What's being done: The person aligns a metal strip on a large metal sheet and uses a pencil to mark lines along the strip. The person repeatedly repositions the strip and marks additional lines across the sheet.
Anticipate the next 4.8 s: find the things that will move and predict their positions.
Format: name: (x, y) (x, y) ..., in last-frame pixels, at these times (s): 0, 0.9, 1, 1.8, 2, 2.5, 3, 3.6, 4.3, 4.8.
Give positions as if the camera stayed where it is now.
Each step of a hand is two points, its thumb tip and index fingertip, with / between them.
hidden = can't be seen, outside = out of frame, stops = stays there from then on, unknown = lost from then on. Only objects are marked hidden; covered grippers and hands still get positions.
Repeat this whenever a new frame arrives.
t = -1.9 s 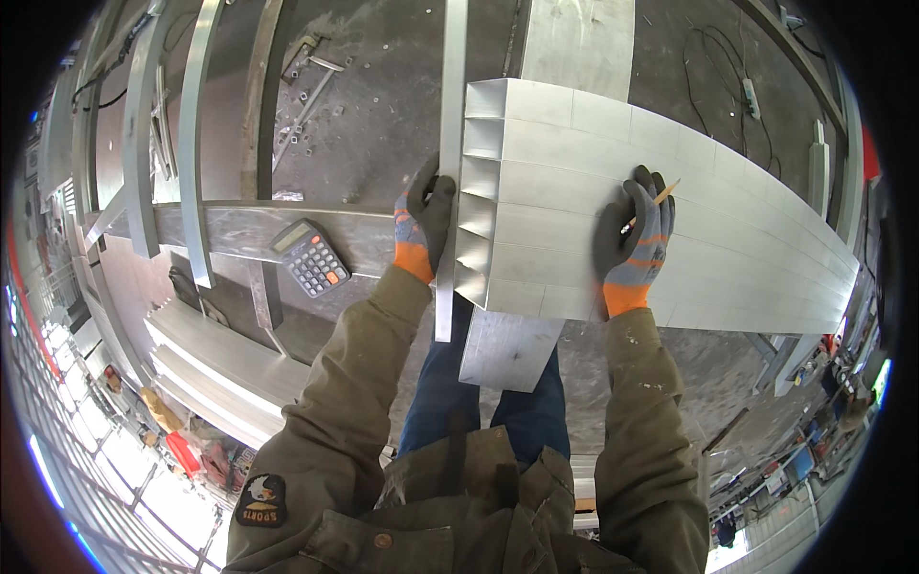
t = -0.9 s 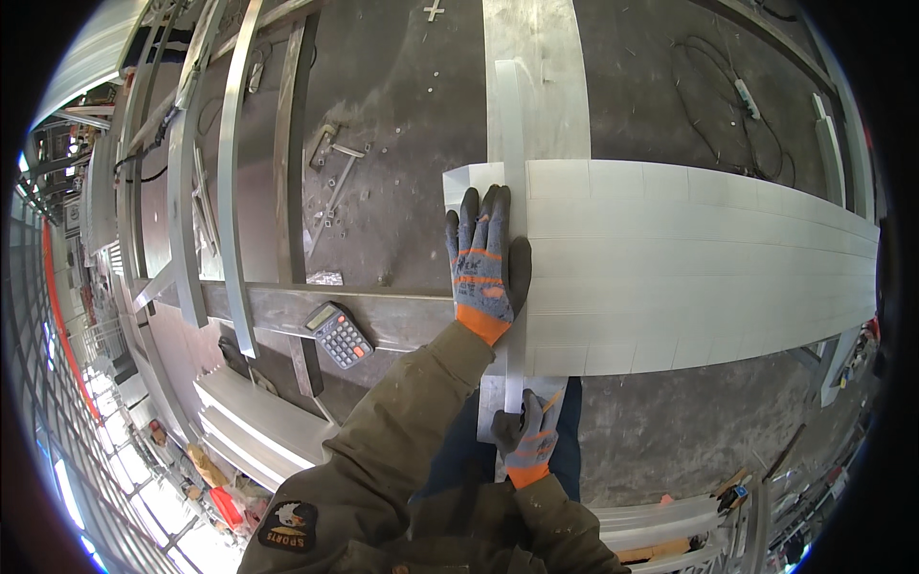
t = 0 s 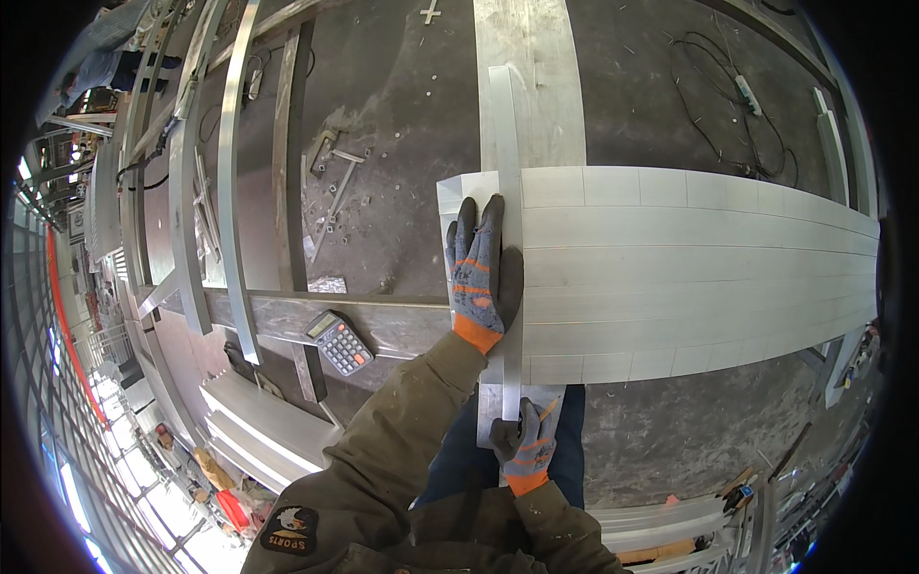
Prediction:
narrow aluminium strip: (513, 241) (512, 240) (512, 240) (512, 240) (513, 241) (512, 240) (515, 244) (517, 245) (520, 251) (560, 240)
wooden pencil: (546, 412) (549, 416) (549, 416) (551, 413) (553, 413) (551, 413) (553, 348) (548, 230) (558, 399) (584, 399)
left hand: (512, 251)/(495, 201) (514, 249)/(496, 199) (513, 248)/(495, 199) (514, 249)/(496, 200) (514, 248)/(495, 199) (511, 248)/(494, 201) (514, 248)/(496, 201) (517, 247)/(500, 199) (517, 245)/(502, 197) (562, 243)/(543, 191)
right hand: (495, 430)/(525, 400) (502, 426)/(531, 402) (502, 426)/(531, 402) (502, 423)/(529, 400) (502, 423)/(530, 399) (502, 422)/(529, 398) (581, 368)/(586, 339) (546, 231)/(544, 216) (532, 421)/(542, 403) (538, 420)/(567, 399)

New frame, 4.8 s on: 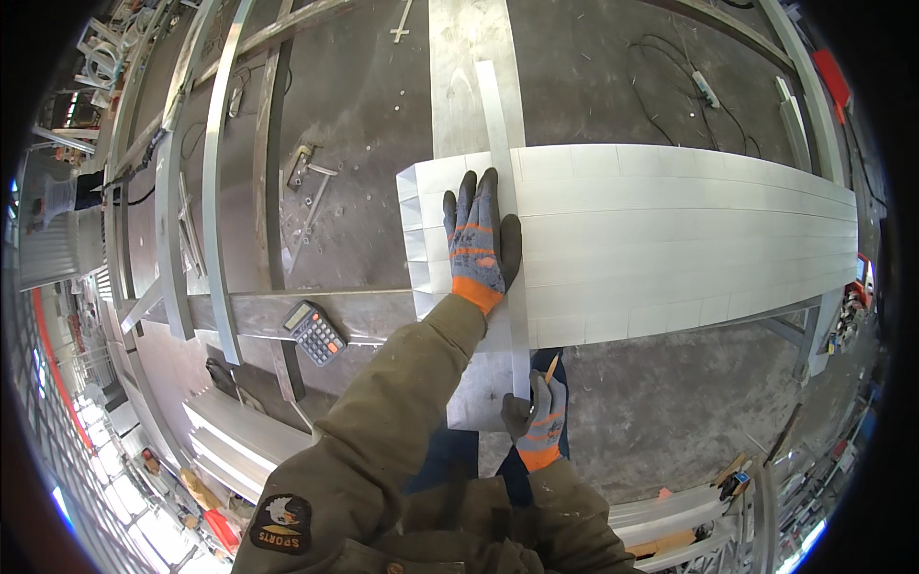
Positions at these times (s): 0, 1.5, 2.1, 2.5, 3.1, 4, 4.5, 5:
narrow aluminium strip: (510, 220) (508, 225) (506, 223) (502, 224) (509, 222) (518, 224) (518, 225) (545, 216)
wooden pencil: (550, 373) (545, 371) (547, 371) (549, 371) (551, 369) (545, 222) (544, 352) (572, 363)
right hand: (507, 399)/(532, 372) (507, 397)/(532, 373) (508, 398)/(533, 373) (508, 397)/(533, 372) (512, 397)/(536, 373) (542, 221)/(539, 210) (548, 373)/(546, 353) (540, 386)/(560, 363)

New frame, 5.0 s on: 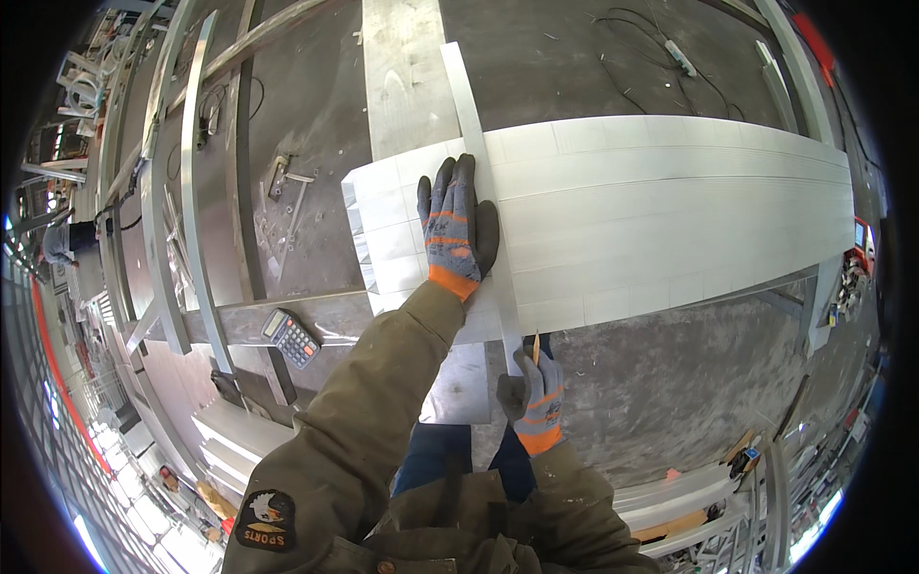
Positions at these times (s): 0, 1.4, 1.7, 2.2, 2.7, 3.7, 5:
narrow aluminium strip: (488, 205) (495, 201) (496, 199) (494, 200) (499, 198) (503, 202) (539, 187)
wooden pencil: (536, 353) (540, 348) (542, 348) (544, 348) (545, 347) (532, 201) (575, 345)
right hand: (505, 378)/(521, 353) (514, 372)/(527, 348) (514, 373)/(528, 347) (514, 371)/(529, 348) (516, 369)/(532, 346) (534, 205)/(529, 186) (552, 360)/(564, 338)

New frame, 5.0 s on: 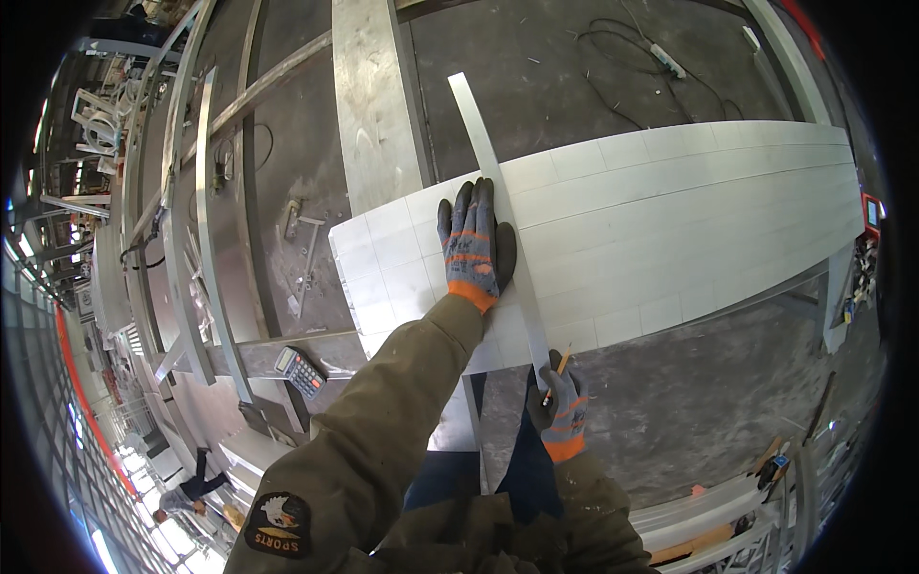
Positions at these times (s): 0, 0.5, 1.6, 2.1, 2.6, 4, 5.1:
wooden pencil: (557, 375) (553, 375) (557, 378) (558, 377) (557, 376) (548, 270) (560, 372)
right hand: (536, 390)/(543, 369) (533, 394)/(539, 372) (533, 397)/(542, 372) (535, 397)/(544, 372) (532, 396)/(543, 372) (555, 286)/(544, 263) (534, 399)/(547, 368)

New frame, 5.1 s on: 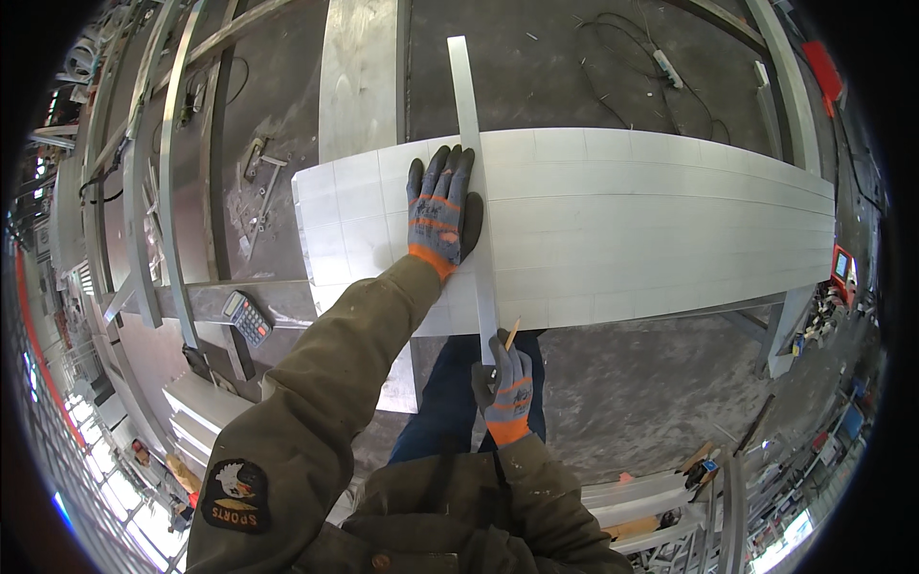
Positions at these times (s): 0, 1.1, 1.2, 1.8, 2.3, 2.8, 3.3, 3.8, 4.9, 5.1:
narrow aluminium strip: (477, 195) (479, 198) (480, 198) (480, 198) (472, 203) (469, 206) (474, 207) (521, 194) (511, 184) (515, 191)
wooden pencil: (507, 346) (516, 298) (516, 298) (524, 350) (532, 351) (522, 337) (529, 343) (544, 339) (546, 331) (543, 341)
left hand: (473, 197)/(467, 152) (473, 195)/(473, 152) (474, 195)/(473, 152) (479, 199)/(475, 152) (474, 203)/(467, 154) (472, 204)/(483, 157) (483, 197)/(479, 159) (522, 183)/(513, 144) (513, 176)/(504, 136) (512, 178)/(501, 137)
right hand: (479, 368)/(496, 340) (517, 308)/(516, 288) (515, 307)/(515, 287) (516, 378)/(521, 358) (521, 353)/(526, 340) (513, 338)/(517, 321) (495, 369)/(513, 345) (505, 359)/(526, 333) (518, 350)/(532, 330) (516, 358)/(528, 332)

